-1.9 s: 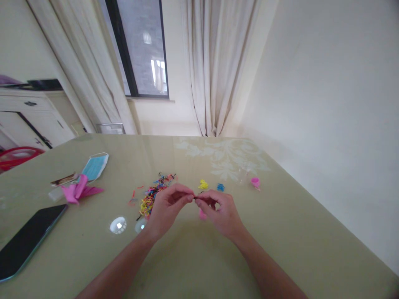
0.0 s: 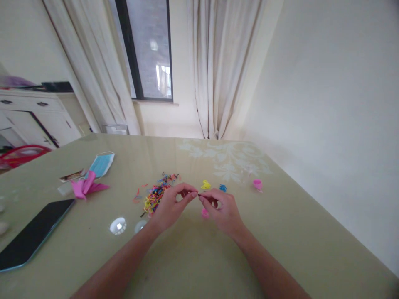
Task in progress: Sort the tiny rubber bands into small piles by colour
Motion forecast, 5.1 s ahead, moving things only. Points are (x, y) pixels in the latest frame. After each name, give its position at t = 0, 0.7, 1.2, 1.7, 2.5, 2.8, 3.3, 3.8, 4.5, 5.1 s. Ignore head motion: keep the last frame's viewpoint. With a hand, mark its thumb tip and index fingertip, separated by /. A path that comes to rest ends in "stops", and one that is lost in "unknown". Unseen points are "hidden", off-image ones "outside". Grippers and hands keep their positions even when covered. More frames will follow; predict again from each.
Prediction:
black rubber band: (199, 194) (201, 199) (206, 200) (209, 190) hidden hidden hidden hidden hidden hidden
yellow rubber band: hidden hidden hidden hidden (184, 181) (196, 191) (208, 199) (209, 184) hidden hidden
left hand: (196, 194)/(197, 196) (198, 197)/(197, 201) (188, 189)/(190, 189) (171, 188)/(172, 189) (182, 181)/(182, 181) (192, 190)/(193, 192) (188, 195)/(194, 192) (185, 194)/(187, 196) (192, 195)/(195, 195) (175, 192)/(177, 195)
right hand: (199, 199)/(197, 201) (205, 195)/(203, 205) (207, 195)/(205, 207) (212, 189)/(212, 196) (203, 192)/(200, 193) (200, 195)/(198, 191) (213, 201)/(211, 200) (212, 182)/(210, 185) (197, 193)/(197, 200) (207, 196)/(200, 196)

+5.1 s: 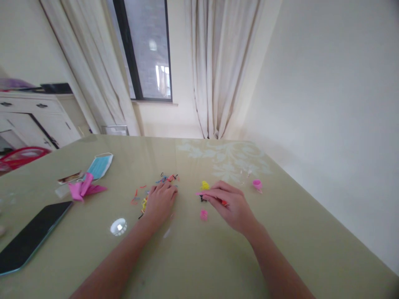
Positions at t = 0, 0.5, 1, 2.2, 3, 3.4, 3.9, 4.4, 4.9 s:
pink rubber band: (199, 194) (204, 211) hidden hidden hidden hidden hidden hidden hidden
black rubber band: hidden hidden hidden (196, 194) (208, 195) (204, 188) (204, 194) hidden hidden
pink rubber band: hidden hidden hidden hidden hidden hidden (189, 186) (194, 194) (198, 189)
left hand: (175, 192)/(176, 195) (175, 192)/(175, 196) (175, 189)/(176, 191) (193, 195)/(196, 195) (175, 193)/(176, 196) (177, 186)/(179, 187) (188, 189)/(188, 186) (193, 194)/(193, 191) (174, 188)/(175, 184)
right hand: (206, 196)/(198, 196) (208, 212)/(207, 219) (212, 193)/(210, 194) (195, 193)/(195, 195) (210, 197)/(211, 191) (208, 189)/(207, 187) (206, 193)/(203, 194) (195, 194)/(195, 199) (204, 192)/(201, 188)

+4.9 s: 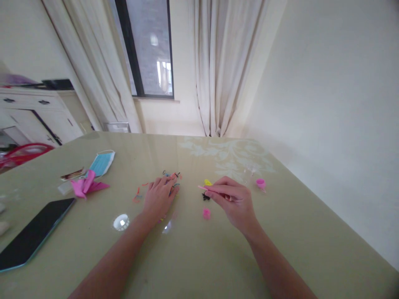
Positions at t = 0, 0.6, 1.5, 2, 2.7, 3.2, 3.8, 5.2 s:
pink rubber band: (201, 188) (203, 192) (207, 211) hidden hidden hidden hidden hidden
blue rubber band: hidden hidden hidden hidden (200, 189) (210, 193) (221, 177) hidden
left hand: (176, 186)/(177, 182) (175, 187)/(176, 187) (175, 186)/(176, 187) (176, 183)/(182, 180) (194, 192)/(196, 190) (179, 188)/(179, 185) (173, 186)/(174, 188) (183, 191)/(184, 187)
right hand: (207, 191)/(204, 187) (207, 195)/(206, 190) (210, 209)/(208, 214) (206, 193)/(203, 197) (203, 191)/(200, 191) (216, 191)/(213, 189) (225, 179)/(223, 180) (211, 187)/(208, 191)

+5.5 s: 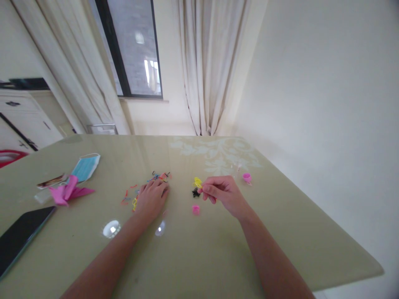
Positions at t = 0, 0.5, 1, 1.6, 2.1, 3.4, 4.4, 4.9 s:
yellow rubber band: (199, 189) (203, 183) (199, 181) hidden hidden hidden hidden hidden
red rubber band: hidden hidden hidden (186, 190) (203, 183) (216, 193) hidden hidden
black rubber band: hidden hidden hidden hidden hidden (176, 182) (196, 194) (196, 192)
left hand: (167, 189)/(168, 189) (166, 188)/(167, 190) (173, 183)/(174, 185) (185, 189)/(184, 188) (165, 189)/(165, 189) (171, 181)/(174, 182) (191, 194)/(192, 196) (189, 192)/(194, 192)
right hand: (202, 186)/(199, 193) (207, 183)/(204, 191) (201, 181)/(200, 184) (187, 191)/(188, 192) (207, 180)/(204, 189) (218, 190)/(217, 192) (201, 193)/(199, 193) (203, 189)/(201, 192)

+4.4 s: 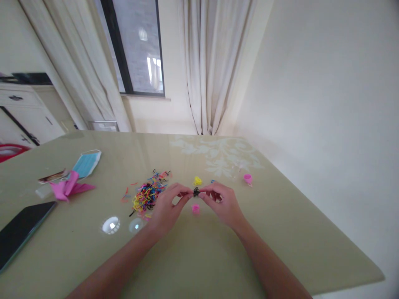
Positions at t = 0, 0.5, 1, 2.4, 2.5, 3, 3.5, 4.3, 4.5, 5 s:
blue rubber band: hidden hidden hidden (197, 197) (197, 197) (200, 195) (213, 182) hidden hidden hidden
black rubber band: hidden hidden hidden hidden hidden hidden hidden (174, 175) (186, 178) (196, 185)
left hand: (191, 194)/(193, 196) (189, 192)/(194, 191) (165, 184)/(167, 185) (196, 196)/(195, 195) (195, 196)/(195, 195) (197, 197)/(198, 195) (169, 186)/(169, 177) (171, 179)/(172, 181) (183, 179)/(180, 179) (193, 185)/(194, 184)
right hand: (201, 192)/(200, 193) (203, 189)/(201, 192) (202, 189)/(201, 193) (197, 201)/(198, 198) (198, 200)/(199, 198) (204, 196)/(202, 196) (216, 183)/(215, 183) (213, 178)/(208, 178) (202, 180)/(198, 178) (198, 186)/(195, 185)

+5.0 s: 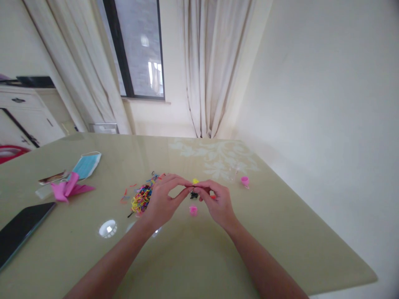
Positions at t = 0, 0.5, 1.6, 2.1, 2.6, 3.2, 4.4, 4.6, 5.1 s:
black rubber band: hidden hidden (180, 183) (189, 190) (190, 190) (197, 192) hidden hidden hidden
yellow rubber band: hidden hidden hidden hidden hidden hidden (189, 191) (190, 188) (197, 183)
left hand: (191, 187)/(191, 186) (165, 187)/(166, 182) (177, 183)/(175, 181) (187, 191)/(186, 191) (188, 192)/(187, 190) (168, 190)/(168, 190) (188, 193)/(189, 191) (181, 186)/(183, 185) (162, 187)/(162, 188)
right hand: (196, 188)/(193, 187) (197, 188)/(194, 190) (196, 187)/(192, 188) (188, 193)/(188, 196) (194, 191)/(190, 191) (198, 191)/(194, 193) (191, 194)/(189, 193) (195, 188)/(193, 190) (200, 181)/(198, 185)

